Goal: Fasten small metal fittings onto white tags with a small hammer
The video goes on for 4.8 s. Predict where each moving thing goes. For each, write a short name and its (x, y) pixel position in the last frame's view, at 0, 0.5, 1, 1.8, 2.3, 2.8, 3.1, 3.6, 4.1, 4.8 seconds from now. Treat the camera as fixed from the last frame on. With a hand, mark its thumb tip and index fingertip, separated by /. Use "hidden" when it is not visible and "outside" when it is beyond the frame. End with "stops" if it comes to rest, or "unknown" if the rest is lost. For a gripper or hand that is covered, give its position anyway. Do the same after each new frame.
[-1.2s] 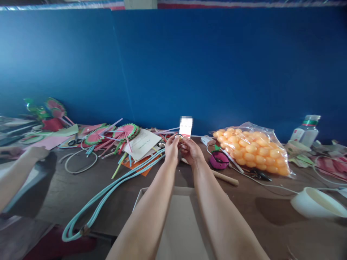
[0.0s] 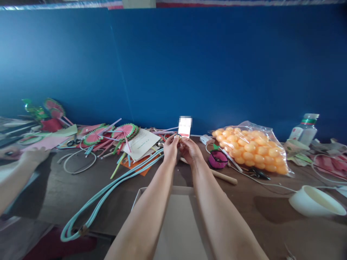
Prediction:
small hammer with wooden handle: (211, 172) (211, 172) (211, 172) (211, 172) (211, 172) (211, 172) (211, 172) (211, 172) (203, 165) (202, 152)
left hand: (179, 135)/(178, 135) (179, 135)/(179, 135) (179, 135)/(178, 134) (178, 134)/(179, 135) (179, 135)/(179, 135) (176, 135)/(178, 135) (176, 136)/(177, 138) (176, 137)/(178, 140) (175, 137)/(175, 141) (170, 137)/(172, 139)

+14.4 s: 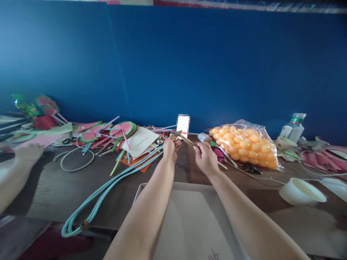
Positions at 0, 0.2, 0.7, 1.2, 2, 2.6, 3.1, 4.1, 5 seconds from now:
small hammer with wooden handle: (200, 149) (199, 149) (200, 148) (201, 148) (199, 149) (200, 148) (199, 149) (202, 148) (201, 157)
right hand: (196, 147)/(195, 146) (196, 148)/(195, 146) (197, 147)/(196, 145) (199, 146)/(197, 144) (197, 147)/(196, 145) (198, 147)/(196, 145) (198, 147)/(196, 145) (200, 145)/(199, 144) (196, 153)/(196, 156)

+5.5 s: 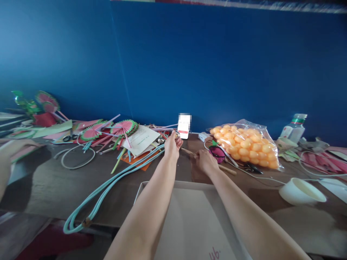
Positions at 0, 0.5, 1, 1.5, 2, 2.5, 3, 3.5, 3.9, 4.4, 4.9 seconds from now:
right hand: (196, 156)/(196, 155) (196, 157)/(196, 157) (196, 159)/(196, 158) (195, 150)/(194, 149) (215, 151)/(215, 151) (216, 155)/(215, 155) (216, 156)/(213, 155) (217, 155)/(212, 155) (215, 152)/(214, 153) (207, 130)/(206, 128) (181, 123)/(183, 127)

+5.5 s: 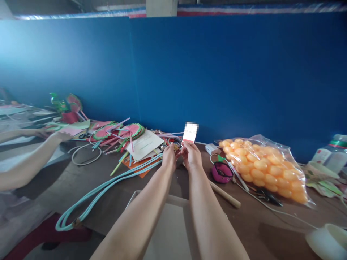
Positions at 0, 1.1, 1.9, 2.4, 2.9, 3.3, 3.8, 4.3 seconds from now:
right hand: (184, 142)/(186, 142) (182, 142)/(183, 142) (180, 144)/(181, 142) (177, 146)/(179, 146) stops

